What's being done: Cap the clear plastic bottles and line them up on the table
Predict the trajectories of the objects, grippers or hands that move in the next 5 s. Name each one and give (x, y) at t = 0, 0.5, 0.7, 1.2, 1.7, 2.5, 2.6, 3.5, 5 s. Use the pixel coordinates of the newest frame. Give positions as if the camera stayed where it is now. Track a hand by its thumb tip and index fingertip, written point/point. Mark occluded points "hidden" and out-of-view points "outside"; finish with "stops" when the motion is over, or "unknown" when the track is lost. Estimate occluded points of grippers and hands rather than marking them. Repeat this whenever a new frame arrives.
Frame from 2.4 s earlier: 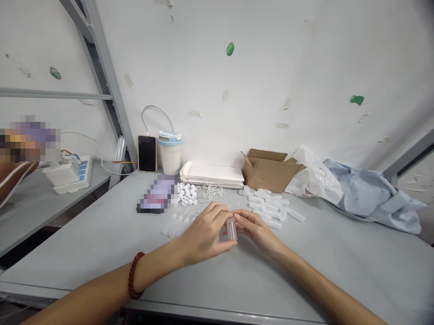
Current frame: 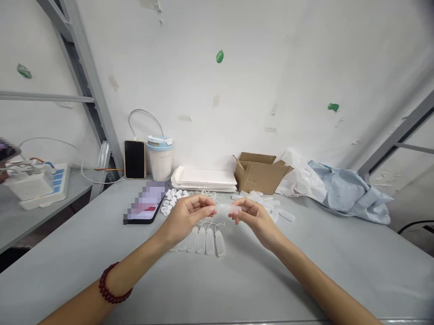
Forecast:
clear plastic bottle: (229, 209) (233, 213) (232, 216) (232, 220) (230, 215) (234, 236) (232, 239) stops
small white nozzle cap: (216, 209) (219, 211) (220, 212) (221, 218) hidden hidden hidden hidden hidden
left hand: (216, 208)/(216, 208) (220, 211)/(218, 213) (222, 213)/(219, 212) (223, 217)/(224, 222) (220, 209)/(222, 221) (232, 245)/(234, 227) (231, 249)/(233, 232) (230, 260)/(229, 235) (199, 205)/(208, 208)
right hand: (233, 211)/(232, 208) (234, 217)/(233, 214) (233, 220)/(232, 218) (227, 224)/(225, 220) (229, 216)/(224, 211) (230, 226)/(231, 235) (232, 230)/(233, 239) (226, 236)/(223, 232) (238, 204)/(234, 205)

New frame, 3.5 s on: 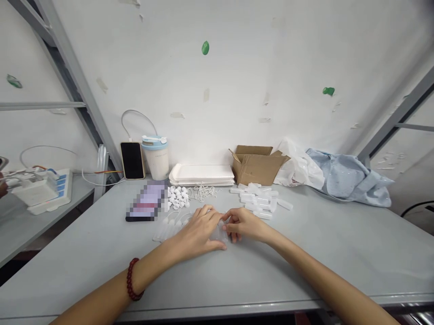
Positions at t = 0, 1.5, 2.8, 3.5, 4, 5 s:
clear plastic bottle: hidden (234, 191) (224, 209) (223, 209) (222, 208) (224, 213)
small white nozzle cap: hidden hidden (217, 211) (215, 211) (216, 208) (225, 200)
left hand: (228, 249)/(227, 226) (196, 200)/(206, 202) (217, 213)/(217, 213) (213, 213)/(214, 217) (217, 211)/(216, 211) (226, 223)/(228, 201)
right hand: (223, 227)/(222, 224) (236, 196)/(233, 198) (229, 206)/(222, 202) (227, 208)/(221, 203) (226, 211)/(218, 204) (226, 204)/(218, 203)

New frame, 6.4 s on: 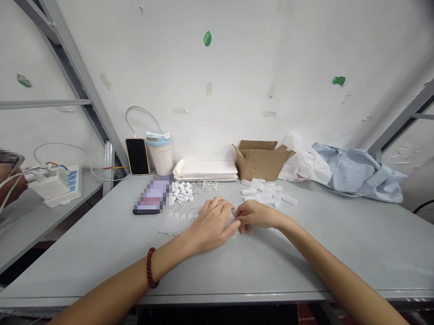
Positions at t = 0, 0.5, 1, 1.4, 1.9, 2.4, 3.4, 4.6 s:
clear plastic bottle: hidden hidden hidden hidden (244, 184) (246, 184) (228, 198) (233, 199)
left hand: (236, 221)/(234, 213) (198, 194)/(202, 198) (200, 191)/(206, 181) (206, 186)/(209, 177) (207, 187)/(212, 184) (210, 192)/(213, 196) (217, 195)/(215, 194) (232, 210)/(237, 193)
right hand: (235, 222)/(240, 228) (251, 192)/(243, 190) (254, 193)/(245, 195) (253, 194)/(242, 191) (248, 193)/(241, 190) (253, 191)/(244, 191) (227, 202)/(230, 196) (231, 200)/(231, 194)

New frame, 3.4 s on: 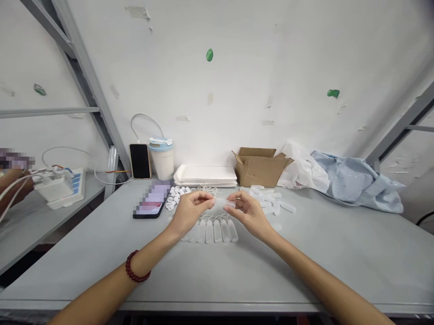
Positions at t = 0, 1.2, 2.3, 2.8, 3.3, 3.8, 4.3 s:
clear plastic bottle: (227, 204) (231, 205) (242, 229) (239, 229) stops
clear plastic bottle: hidden hidden hidden hidden (269, 229) (265, 220) (261, 217)
left hand: (216, 201)/(214, 200) (231, 216)/(236, 199) (239, 238)/(241, 223) (241, 238)/(238, 220) unknown
right hand: (226, 207)/(229, 202) (230, 206)/(230, 199) (242, 224)/(244, 230) (245, 220)/(249, 225) (275, 232)/(267, 219) (265, 221)/(261, 218) (257, 213)/(257, 210)

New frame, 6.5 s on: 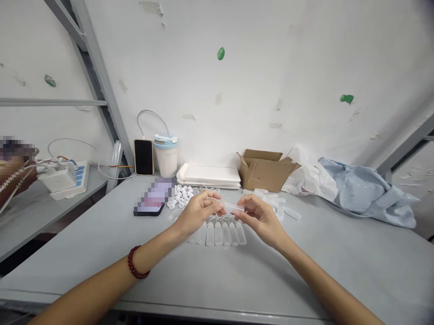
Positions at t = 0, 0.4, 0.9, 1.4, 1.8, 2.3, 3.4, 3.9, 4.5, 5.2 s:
clear plastic bottle: (233, 209) (231, 209) (236, 202) (244, 204) (252, 213) (250, 239) (247, 234) stops
clear plastic bottle: hidden hidden hidden hidden hidden hidden (267, 225) (250, 208) (236, 212) (236, 206)
small white nozzle cap: (222, 204) (225, 206) (229, 193) hidden hidden hidden hidden hidden hidden hidden
small white nozzle cap: hidden hidden hidden hidden hidden hidden hidden (222, 199) (231, 208) (233, 196)
left hand: (224, 202)/(222, 202) (227, 206)/(226, 213) (234, 207)/(235, 212) (246, 213)/(249, 197) (255, 222)/(255, 208) (253, 247)/(250, 233) (206, 195)/(202, 202) (222, 200)/(222, 204) (230, 210)/(234, 209) (229, 219)/(241, 207)
right hand: (236, 209)/(240, 206) (231, 216)/(229, 211) (236, 206)/(233, 201) (245, 195)/(237, 197) (249, 205)/(251, 213) (251, 229)/(254, 236) (276, 235)/(268, 224) (251, 213)/(252, 213) (236, 217)/(232, 215) (236, 214)/(230, 202)

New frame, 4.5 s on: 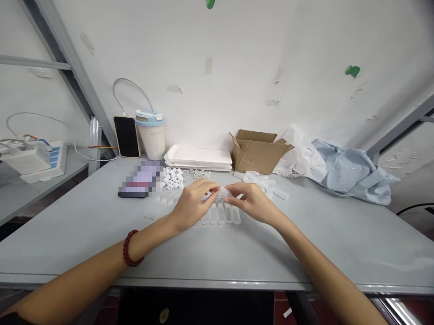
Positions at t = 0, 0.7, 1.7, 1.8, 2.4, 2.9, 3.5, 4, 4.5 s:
clear plastic bottle: (224, 193) (225, 187) (243, 201) (245, 207) (241, 215) stops
small white nozzle cap: (219, 190) (221, 177) hidden hidden hidden hidden hidden hidden hidden
left hand: (217, 192)/(222, 191) (216, 200)/(229, 188) (243, 209)/(246, 197) (245, 215)/(246, 203) (243, 221)/(243, 212) (242, 222)/(243, 209) (199, 176)/(201, 176) (205, 170)/(206, 173) (201, 169)/(200, 175)
right hand: (224, 198)/(221, 196) (224, 195)/(219, 183) (244, 197)/(240, 200) (249, 198)/(246, 203) (248, 191)/(240, 186) (245, 192)/(237, 185) (241, 184)/(239, 182) (235, 186)/(234, 182) (234, 186)/(232, 182)

